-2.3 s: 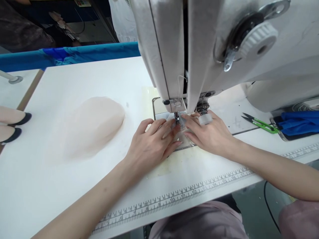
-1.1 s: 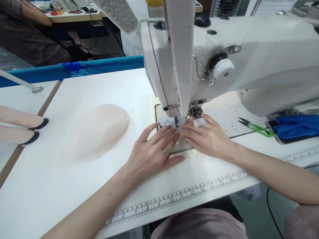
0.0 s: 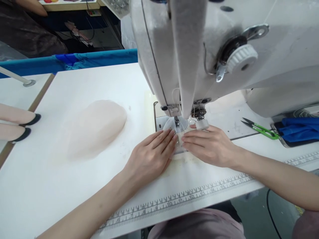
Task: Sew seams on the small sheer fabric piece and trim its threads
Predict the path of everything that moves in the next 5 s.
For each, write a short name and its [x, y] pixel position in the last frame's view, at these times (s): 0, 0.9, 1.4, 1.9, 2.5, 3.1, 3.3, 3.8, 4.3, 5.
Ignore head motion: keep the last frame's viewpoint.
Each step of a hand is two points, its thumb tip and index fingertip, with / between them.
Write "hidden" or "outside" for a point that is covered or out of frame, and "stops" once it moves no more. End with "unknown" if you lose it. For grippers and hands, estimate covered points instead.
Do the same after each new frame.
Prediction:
small sheer fabric piece: [178, 139] [178, 136] [178, 134] [177, 130] [176, 127] [175, 123] [175, 122] [170, 127] [168, 155] [171, 154]
left hand: [174, 151]/[179, 138] [172, 148]/[183, 137] [175, 146]/[180, 135] [176, 145]/[178, 130] [177, 144]/[176, 129] [175, 136]/[173, 120] [174, 134]/[172, 119] [161, 136]/[161, 127] [172, 139]/[163, 148] [167, 141]/[170, 145]
right hand: [188, 143]/[186, 147] [189, 139]/[183, 140] [188, 139]/[182, 138] [187, 136]/[181, 134] [184, 134]/[181, 131] [186, 133]/[182, 126] [187, 132]/[185, 127] [191, 132]/[185, 129] [177, 156]/[179, 156] [184, 148]/[186, 139]

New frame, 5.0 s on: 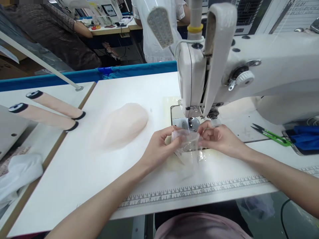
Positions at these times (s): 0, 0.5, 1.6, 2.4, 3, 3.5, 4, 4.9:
small sheer fabric piece: [186, 147] [187, 152] [186, 154] [186, 157] [187, 160] [192, 144] [192, 140] [191, 137]
left hand: [184, 136]/[186, 140] [180, 138]/[187, 133] [190, 141]/[189, 143] [191, 143]/[187, 146] [185, 148]/[188, 153] [189, 147]/[197, 141] [190, 144]/[195, 135] [191, 138]/[194, 129]
right hand: [197, 144]/[198, 137] [194, 146]/[198, 142] [196, 143]/[195, 141] [199, 147]/[196, 147] [196, 146]/[195, 149] [197, 134]/[196, 138] [203, 135]/[195, 135] [203, 133]/[198, 132]

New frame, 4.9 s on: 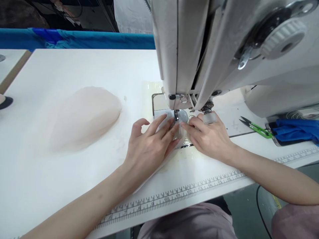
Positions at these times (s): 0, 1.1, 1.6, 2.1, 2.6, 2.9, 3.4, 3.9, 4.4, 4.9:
small sheer fabric piece: [178, 134] [177, 137] [177, 128] [177, 134] [173, 130] [172, 126] [174, 126] [172, 124] [170, 123] [171, 121]
left hand: [178, 135]/[182, 125] [160, 143]/[169, 145] [180, 127]/[169, 143] [176, 145]/[185, 137] [172, 144]/[185, 135] [171, 135]/[181, 127] [171, 140]/[184, 131] [171, 137]/[182, 129] [171, 134]/[181, 125] [179, 141]/[177, 121]
right hand: [191, 129]/[185, 127] [189, 132]/[186, 136] [186, 122]/[184, 125] [190, 133]/[188, 140] [189, 133]/[186, 138] [190, 124]/[183, 129] [190, 127]/[180, 127] [191, 126]/[182, 125] stops

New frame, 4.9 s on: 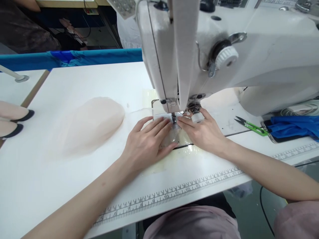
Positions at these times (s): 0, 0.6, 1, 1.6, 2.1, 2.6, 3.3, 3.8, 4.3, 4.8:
small sheer fabric piece: [168, 123] [168, 131] [171, 131] [174, 130] [174, 129] [175, 130] [175, 128] [174, 127] [173, 124] [172, 122]
left hand: [177, 141]/[174, 123] [158, 131]/[172, 124] [162, 132]/[176, 127] [163, 136]/[177, 128] [163, 135]/[177, 127] [163, 140]/[179, 131] [163, 136]/[176, 125] [164, 136]/[175, 125] [166, 132]/[174, 121] [167, 130]/[175, 119]
right hand: [188, 126]/[180, 125] [186, 137]/[176, 138] [187, 133]/[179, 132] [182, 131]/[180, 126] [182, 131]/[180, 125] [192, 130]/[180, 133] [191, 129]/[179, 130] [192, 129]/[180, 130] [189, 126]/[179, 126] [193, 124]/[179, 123]

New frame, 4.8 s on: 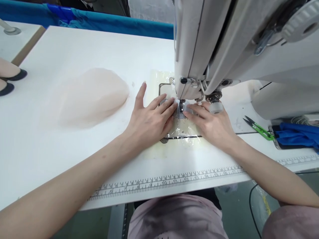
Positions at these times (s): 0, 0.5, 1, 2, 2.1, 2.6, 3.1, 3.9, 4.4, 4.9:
small sheer fabric piece: [179, 110] [181, 110] [180, 133] [186, 146] stops
left hand: [173, 117]/[182, 107] [175, 120]/[181, 105] [177, 129]/[172, 137] [188, 137]/[185, 138] [188, 139]/[187, 138] [187, 135]/[188, 143] [187, 136]/[190, 138] [189, 138]/[191, 143] [190, 137]/[192, 143] [187, 135]/[192, 132]
right hand: [200, 116]/[185, 113] [199, 119]/[186, 115] [190, 145]/[183, 125] [199, 129]/[195, 127] [198, 131]/[193, 130] [194, 135]/[193, 133] [198, 128]/[195, 129] [192, 134]/[192, 132] [194, 131]/[192, 130] [209, 119]/[207, 122]

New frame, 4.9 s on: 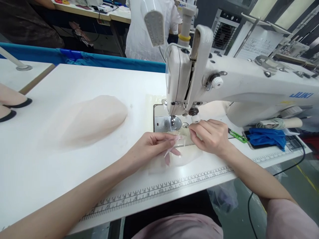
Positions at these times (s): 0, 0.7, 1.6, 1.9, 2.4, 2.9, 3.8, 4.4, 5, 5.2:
small sheer fabric piece: [177, 151] [178, 155] [172, 160] [172, 162] [170, 166] [170, 168] [173, 167] [174, 168] [175, 163] [175, 162]
green thread snips: [237, 136] [237, 136] [232, 133] [228, 135] [192, 154] [190, 154] [193, 152] [195, 151] [197, 151] [196, 154]
left hand: [178, 141]/[182, 140] [181, 144]/[183, 152] [179, 145]/[178, 159] [180, 146]/[179, 160] [181, 151]/[178, 164] [181, 153]/[173, 168] [181, 152]/[176, 166] [182, 157]/[178, 165] [181, 153]/[184, 158] [181, 152]/[186, 154]
right hand: [193, 128]/[193, 131] [198, 134]/[195, 136] [238, 136]/[230, 130] [231, 136]/[221, 126] [195, 159]/[186, 147] [191, 160]/[183, 148] [179, 159]/[183, 156] [181, 158]/[187, 155] [194, 157]/[187, 140] [196, 159]/[189, 142]

